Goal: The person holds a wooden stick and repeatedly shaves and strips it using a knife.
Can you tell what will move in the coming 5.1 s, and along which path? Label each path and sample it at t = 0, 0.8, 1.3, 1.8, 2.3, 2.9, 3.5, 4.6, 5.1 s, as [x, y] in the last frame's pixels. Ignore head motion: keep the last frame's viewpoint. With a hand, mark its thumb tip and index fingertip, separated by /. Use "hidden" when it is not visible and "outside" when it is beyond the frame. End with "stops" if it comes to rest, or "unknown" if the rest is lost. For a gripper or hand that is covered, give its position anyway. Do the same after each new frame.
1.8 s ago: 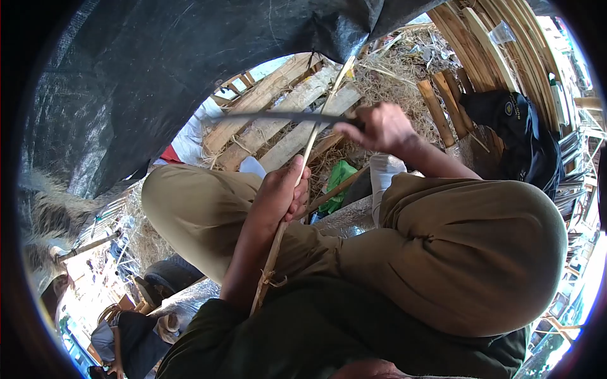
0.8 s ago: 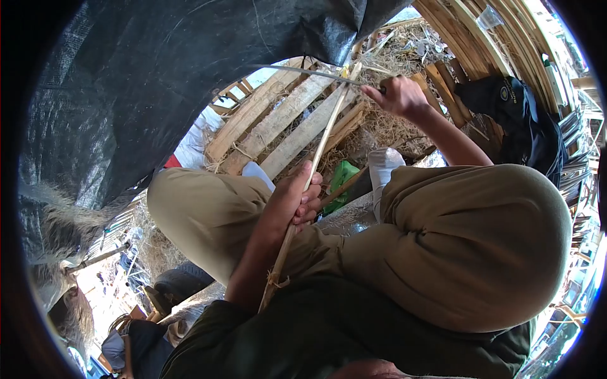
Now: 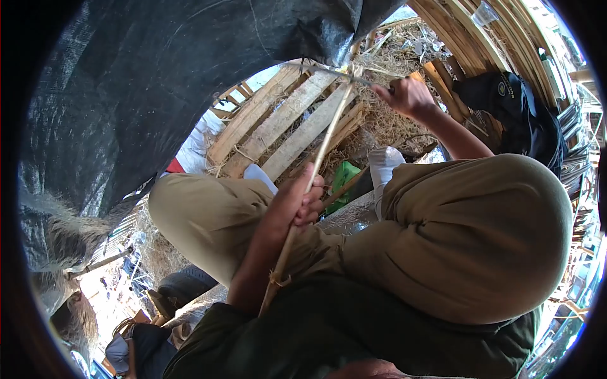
long pale wooden stick: [310, 182] [304, 178] [299, 223] [291, 228] [301, 193] [296, 147] [292, 147] [276, 170] [276, 134]
large dark-bladed knife: [341, 76] [336, 63] [354, 81] [329, 72] [323, 92] [303, 70] [330, 30] [259, 93] [264, 103]
left hand: [311, 164]/[318, 187] [303, 161]/[310, 184] [307, 186]/[317, 213] [292, 190]/[308, 218] [303, 154]/[316, 181] [289, 142]/[302, 167] [284, 143]/[298, 166] [269, 141]/[287, 167] [270, 125]/[284, 148]
right hand: [369, 96]/[390, 93] [376, 82]/[401, 84] [418, 92]/[471, 78] [419, 96]/[487, 80] [390, 104]/[444, 89] [350, 64]/[382, 53] [372, 39]/[402, 45] [336, 92]/[377, 85] [328, 92]/[353, 80]

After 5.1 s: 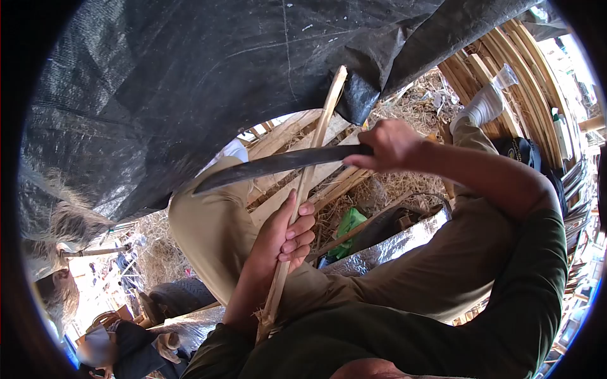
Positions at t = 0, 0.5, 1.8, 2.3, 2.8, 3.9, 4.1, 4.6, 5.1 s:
long pale wooden stick: [299, 199] [310, 207] [330, 213] [323, 210] [321, 213] stops
large dark-bladed knife: [289, 160] [313, 120] [352, 95] [328, 116] [337, 111] [323, 116] [316, 133] [328, 115] [324, 128]
left hand: [294, 189]/[304, 213] [305, 198]/[314, 221] [329, 210]/[333, 228] [317, 206]/[325, 230] [314, 207]/[323, 228] [318, 210]/[324, 219] [317, 212]/[322, 222] [315, 207]/[326, 221] [312, 207]/[323, 223]
right hand: [350, 161]/[374, 148] [372, 139]/[398, 123] [385, 119]/[394, 123] [369, 130]/[378, 132] [364, 137]/[376, 142] [363, 144]/[375, 151] [354, 150]/[367, 152] [364, 143]/[377, 152] [362, 152]/[374, 151]

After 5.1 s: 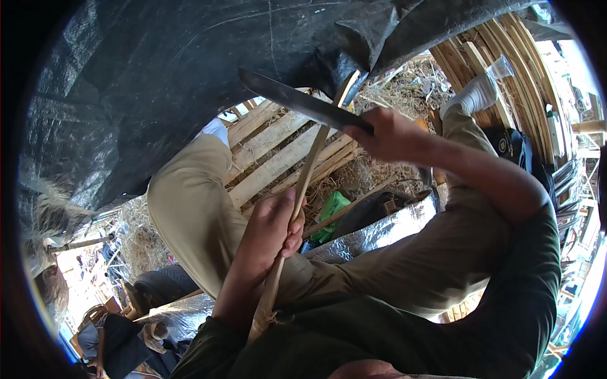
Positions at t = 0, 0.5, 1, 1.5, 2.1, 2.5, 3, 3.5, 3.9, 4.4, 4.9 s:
long pale wooden stick: [300, 196] [301, 196] [313, 203] [301, 196] [310, 195] [306, 196] [296, 195] [301, 197] [297, 191] [304, 203] [292, 194]
large dark-bladed knife: [308, 105] [325, 85] [273, 160] [305, 94] [307, 101] [301, 113] [287, 114] [327, 81] [322, 77] [301, 121] [292, 110]
left hand: [293, 190]/[306, 207] [292, 188]/[305, 202] [305, 187]/[320, 203] [298, 191]/[307, 203] [309, 205]/[309, 213] [303, 203]/[305, 213] [294, 195]/[301, 206] [300, 189]/[306, 207] [293, 188]/[302, 203] [297, 192]/[310, 209] [283, 189]/[296, 205]
right hand: [349, 131]/[362, 131] [355, 113]/[369, 123] [327, 166]/[336, 161] [349, 117]/[362, 123] [349, 125]/[360, 127] [342, 136]/[350, 134] [338, 133]/[350, 132] [351, 114]/[363, 115] [352, 112]/[363, 114] [342, 141]/[353, 141] [345, 129]/[357, 128]

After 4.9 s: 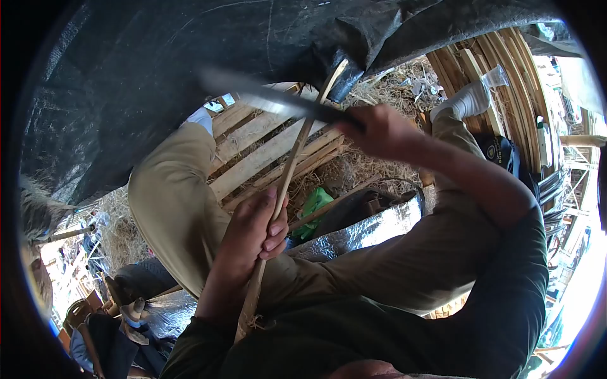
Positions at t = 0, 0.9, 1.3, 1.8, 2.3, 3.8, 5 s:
long pale wooden stick: [282, 193] [292, 200] [301, 202] [314, 198] [314, 186] [298, 189] [304, 189]
large dark-bladed knife: [285, 104] [276, 131] [256, 171] [294, 113] [323, 80] [287, 114] [299, 113]
left hand: [273, 189]/[286, 205] [285, 192]/[296, 208] [295, 193]/[305, 206] [300, 197]/[317, 220] [294, 196]/[302, 221] [283, 196]/[295, 218] [297, 201]/[303, 213]
right hand: [339, 127]/[351, 127] [332, 150]/[343, 150] [315, 183]/[330, 177] [350, 135]/[357, 134] [360, 111]/[367, 112] [339, 134]/[349, 136] [332, 142]/[342, 153]

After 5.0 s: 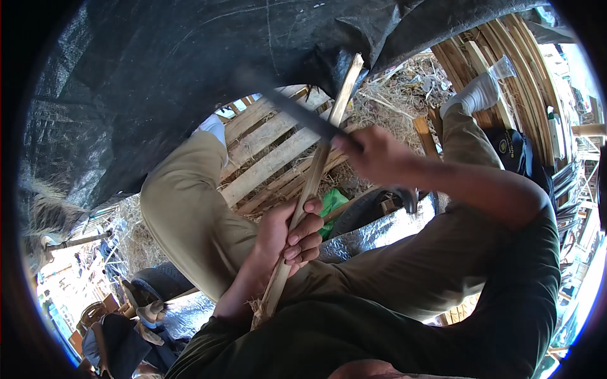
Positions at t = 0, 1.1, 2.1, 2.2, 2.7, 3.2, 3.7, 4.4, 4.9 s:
long pale wooden stick: [310, 189] [314, 197] [299, 191] [305, 190] [316, 191] [308, 201] [301, 204] [304, 212] [314, 194]
large dark-bladed knife: [303, 116] [295, 141] [329, 73] [302, 106] [308, 114] [259, 197] [255, 197] [261, 198] [267, 207]
left hand: [304, 202]/[309, 213] [306, 190]/[319, 214] [285, 187]/[302, 211] [293, 190]/[306, 213] [304, 192]/[318, 215] [307, 194]/[314, 208] [299, 198]/[309, 211] [294, 201]/[309, 214] [309, 203]/[315, 214]
right hand: [337, 143]/[349, 152] [344, 157]/[354, 158] [366, 106]/[370, 101] [357, 129]/[363, 123] [369, 127]/[375, 126] [350, 188]/[336, 175] [323, 205]/[342, 186] [315, 211]/[350, 201] [323, 210]/[345, 192]

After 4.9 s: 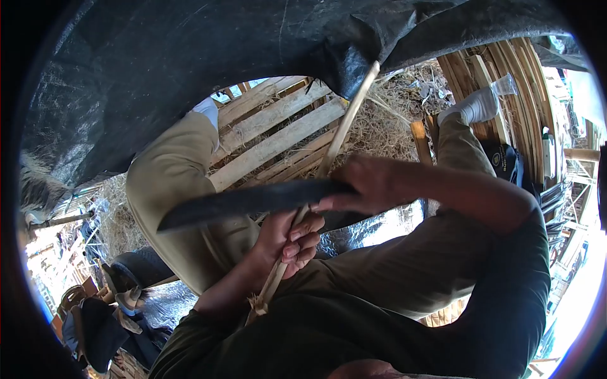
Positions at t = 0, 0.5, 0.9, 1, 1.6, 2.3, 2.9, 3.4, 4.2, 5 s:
long pale wooden stick: [316, 188] [308, 192] [313, 181] [309, 186] [308, 186] [310, 194] [347, 223] [319, 202] [296, 186] [297, 191]
large dark-bladed knife: [264, 198] [269, 167] [260, 200] [273, 153] [296, 116] [302, 128] [347, 115] [340, 83] [247, 137] [263, 112]
left hand: [309, 197]/[315, 209] [307, 198]/[313, 205] [301, 195]/[311, 205] [302, 194]/[310, 204] [300, 189]/[309, 206] [290, 192]/[329, 192] [322, 252]/[341, 250] [311, 198]/[325, 224] [295, 180]/[301, 203] [295, 187]/[300, 213]
right hand: [324, 205]/[344, 189] [323, 191]/[349, 186] [322, 209]/[347, 194] [330, 167]/[353, 164] [373, 149]/[368, 131] [384, 121]/[388, 104] [414, 119]/[428, 103] [424, 116]/[441, 102] [339, 149]/[384, 129] [340, 127]/[376, 110]

